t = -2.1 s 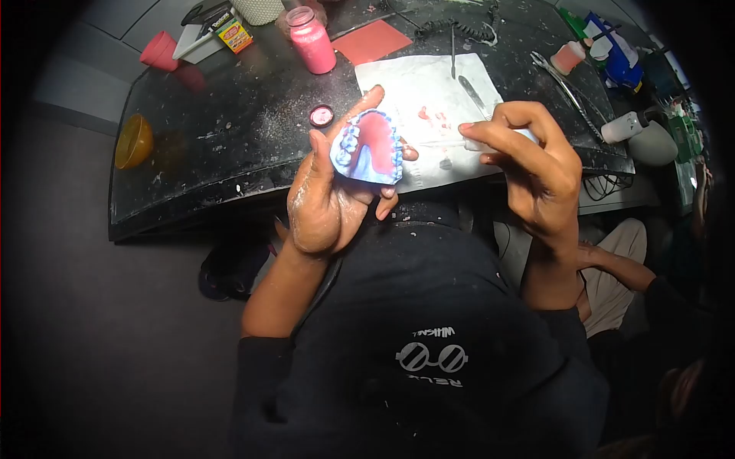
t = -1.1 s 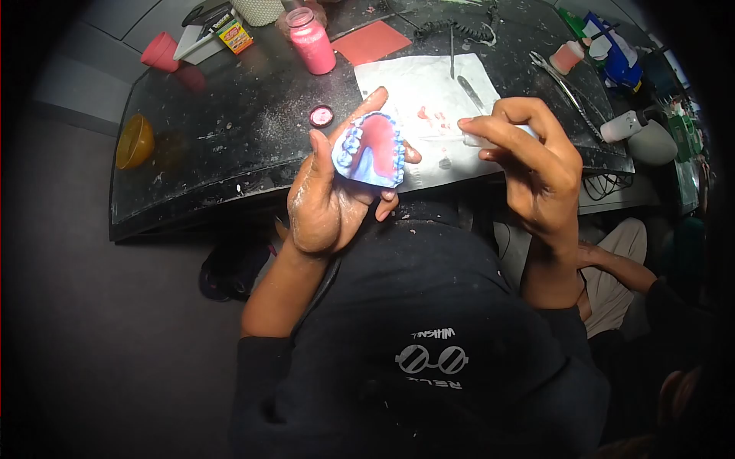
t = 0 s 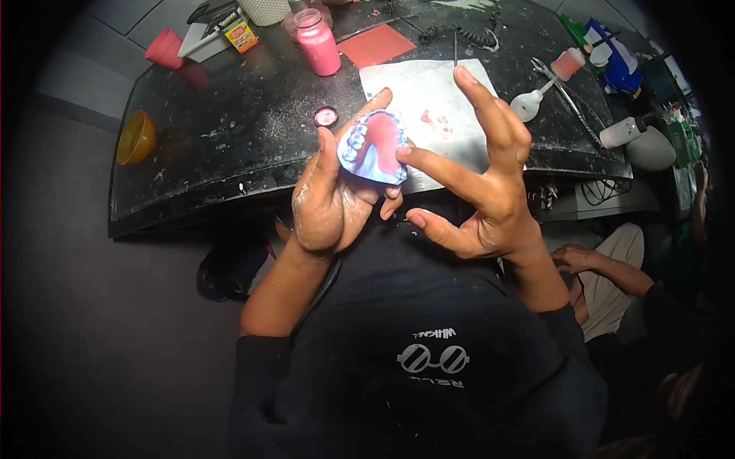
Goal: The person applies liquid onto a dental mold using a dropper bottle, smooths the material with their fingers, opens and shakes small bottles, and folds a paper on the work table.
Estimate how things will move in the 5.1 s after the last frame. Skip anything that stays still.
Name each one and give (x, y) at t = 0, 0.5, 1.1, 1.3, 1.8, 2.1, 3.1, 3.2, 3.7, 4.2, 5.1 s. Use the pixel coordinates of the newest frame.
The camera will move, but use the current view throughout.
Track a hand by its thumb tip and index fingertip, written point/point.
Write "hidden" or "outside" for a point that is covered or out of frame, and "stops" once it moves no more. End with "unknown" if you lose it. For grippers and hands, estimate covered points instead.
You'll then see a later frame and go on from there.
blue dental mold with pink acrylic: (373, 148) (374, 151) (375, 150) (380, 157) (383, 159) (382, 159) (377, 157) (377, 157) (381, 159) (382, 163) (384, 166)
small white dropper bottle: (527, 106) (527, 106) (527, 106) (527, 106) (527, 106) (526, 105) (498, 137) (496, 134) (537, 105) stops
left hand: (307, 124)/(384, 99) (307, 122)/(392, 103) (312, 119)/(387, 99) (328, 123)/(403, 110) (327, 122)/(404, 112) (323, 117)/(403, 108) (320, 118)/(397, 108) (317, 118)/(396, 109) (314, 117)/(398, 108) (315, 122)/(400, 114) (322, 121)/(401, 116)
right hand: (414, 210)/(408, 151) (426, 221)/(405, 168) (438, 216)/(413, 169) (433, 215)/(407, 170) (504, 134)/(510, 95) (527, 90)/(545, 77) (496, 158)/(465, 127) (496, 144)/(474, 118) (556, 90)/(592, 80) (426, 210)/(420, 153) (444, 205)/(424, 164)

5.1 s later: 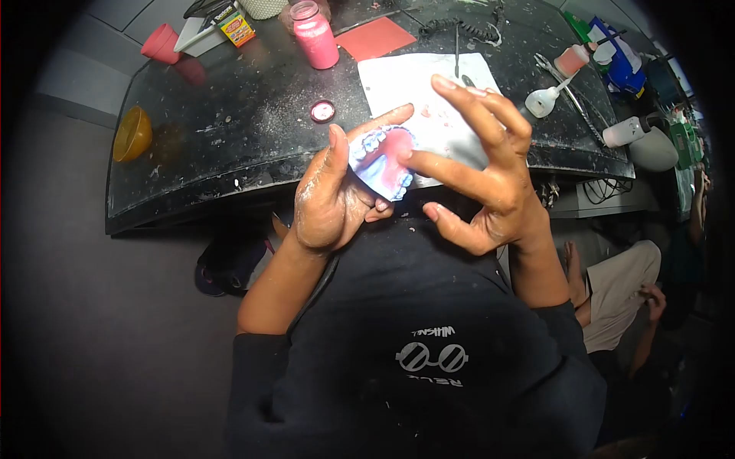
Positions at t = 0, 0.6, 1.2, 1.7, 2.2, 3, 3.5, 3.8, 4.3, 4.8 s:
blue dental mold with pink acrylic: (382, 162) (380, 164) (382, 159) (386, 150) (393, 149) (404, 146) (408, 158) stops
small white dropper bottle: (542, 102) (542, 102) (544, 99) (495, 127) (484, 122) (549, 104) stops
left hand: (317, 115)/(400, 110) (316, 111)/(415, 121) (318, 111)/(408, 115) (322, 114)/(404, 112) (333, 117)/(407, 112) (360, 144)/(401, 103) (377, 169)/(405, 110) (373, 168)/(404, 112) (372, 171)/(409, 114) (381, 181)/(408, 112)
right hand: (444, 203)/(423, 161) (447, 196)/(419, 148) (541, 93)/(577, 78) (513, 141)/(487, 106) (501, 138)/(475, 103) (555, 103)/(598, 84) (415, 198)/(409, 124) (422, 193)/(411, 121) (426, 198)/(405, 127) (430, 203)/(424, 128)

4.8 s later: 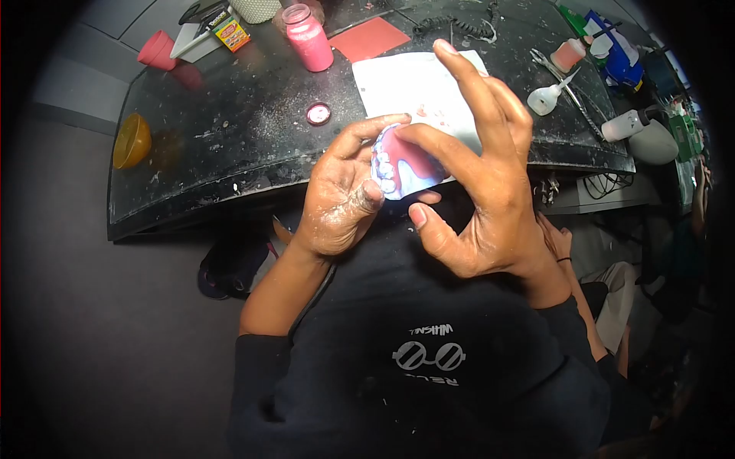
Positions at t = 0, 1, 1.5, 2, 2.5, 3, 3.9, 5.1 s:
blue dental mold with pink acrylic: (403, 162) (389, 167) (391, 158) (392, 162) (384, 176) (380, 175) (394, 161) (376, 140)
left hand: (374, 184)/(402, 112) (343, 187)/(397, 112) (343, 179)/(395, 110) (339, 176)/(388, 109) (297, 144)/(414, 127) (294, 133)/(416, 132) (398, 211)/(375, 103) (304, 122)/(378, 99)
right hand: (425, 204)/(417, 129) (421, 223)/(391, 142) (426, 243)/(393, 158) (434, 208)/(403, 128) (445, 195)/(409, 136) (445, 209)/(408, 141) (438, 224)/(417, 131) (533, 96)/(553, 81)

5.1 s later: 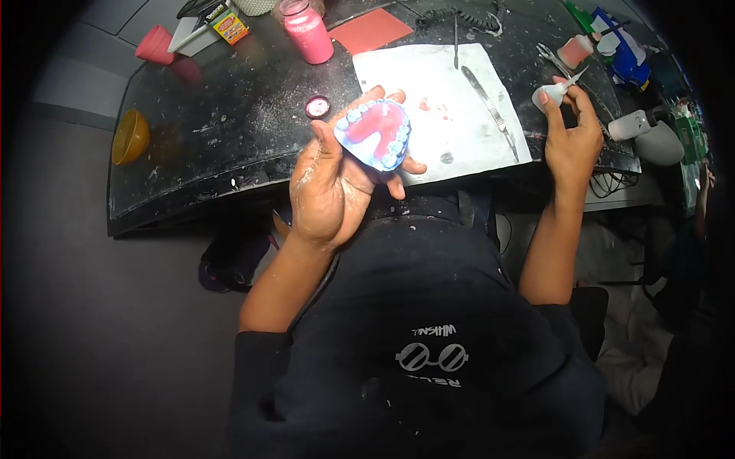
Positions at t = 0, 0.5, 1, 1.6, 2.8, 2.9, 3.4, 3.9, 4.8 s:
blue dental mold with pink acrylic: (376, 134) (377, 146) (373, 176) (371, 178) (365, 179) (365, 179) (370, 182) (376, 184) (375, 174)
small white dropper bottle: (549, 95) (540, 122) (490, 155) (491, 159) (560, 98) stops
left hand: (301, 117)/(378, 92) (344, 156)/(390, 103) (311, 132)/(399, 141) (304, 123)/(408, 140) (312, 126)/(403, 148) (317, 126)/(404, 151) (333, 126)/(404, 150) (341, 125)/(415, 152) (335, 117)/(412, 132)
right hand: (539, 91)/(560, 76) (537, 125)/(545, 99) (500, 154)/(483, 132) (495, 157)/(483, 137) (559, 95)/(568, 78) (562, 99)/(576, 83) (417, 234)/(394, 165) (431, 244)/(396, 192) (433, 253)/(396, 187)

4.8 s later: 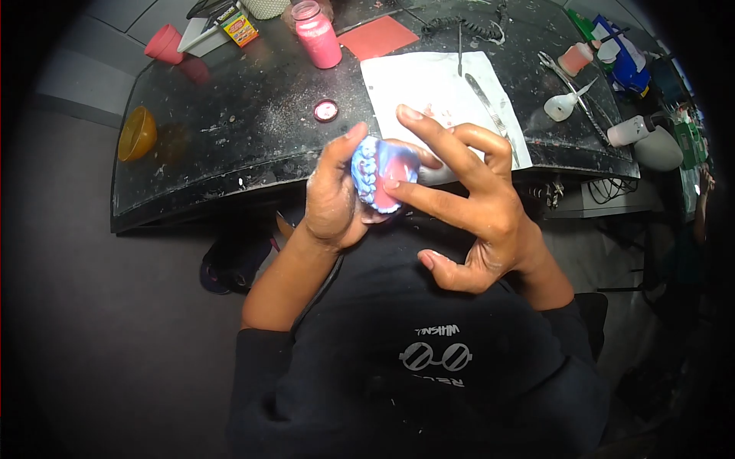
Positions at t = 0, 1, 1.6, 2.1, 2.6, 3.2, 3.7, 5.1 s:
blue dental mold with pink acrylic: (382, 176) (369, 139) (380, 149) (384, 157) (380, 150) (391, 160) (375, 144) (382, 145)
left hand: (345, 120)/(418, 136) (310, 138)/(372, 90) (376, 189)/(342, 97) (396, 202)/(373, 120) (377, 198)/(346, 96) (416, 201)/(361, 119) (321, 150)/(379, 94) (334, 162)/(387, 100)
right hand: (437, 252)/(403, 188) (437, 220)/(409, 143) (455, 238)/(421, 141) (447, 244)/(421, 135) (443, 226)/(413, 128) (452, 251)/(421, 137) (470, 230)/(436, 131) (463, 230)/(413, 164)

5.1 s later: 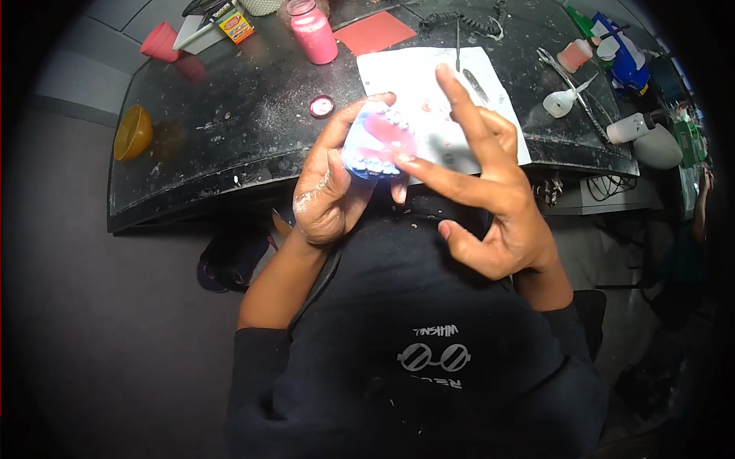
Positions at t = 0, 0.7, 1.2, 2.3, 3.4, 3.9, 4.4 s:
blue dental mold with pink acrylic: (378, 141) (384, 156) (369, 157) (374, 156) (373, 161) (377, 166) (376, 170)
small white dropper bottle: (559, 103) (559, 103) (559, 103) (488, 154) (562, 93) (568, 97) (568, 97)
left hand: (328, 158)/(384, 96) (326, 132)/(406, 116) (314, 113)/(401, 124) (318, 110)/(397, 120) (317, 106)/(404, 127) (319, 108)/(408, 132) (329, 112)/(411, 139)
right hand: (462, 227)/(410, 160) (459, 212)/(397, 160) (548, 134)/(554, 78) (508, 161)/(485, 132) (556, 90)/(564, 78) (479, 207)/(477, 142) (440, 208)/(409, 156)

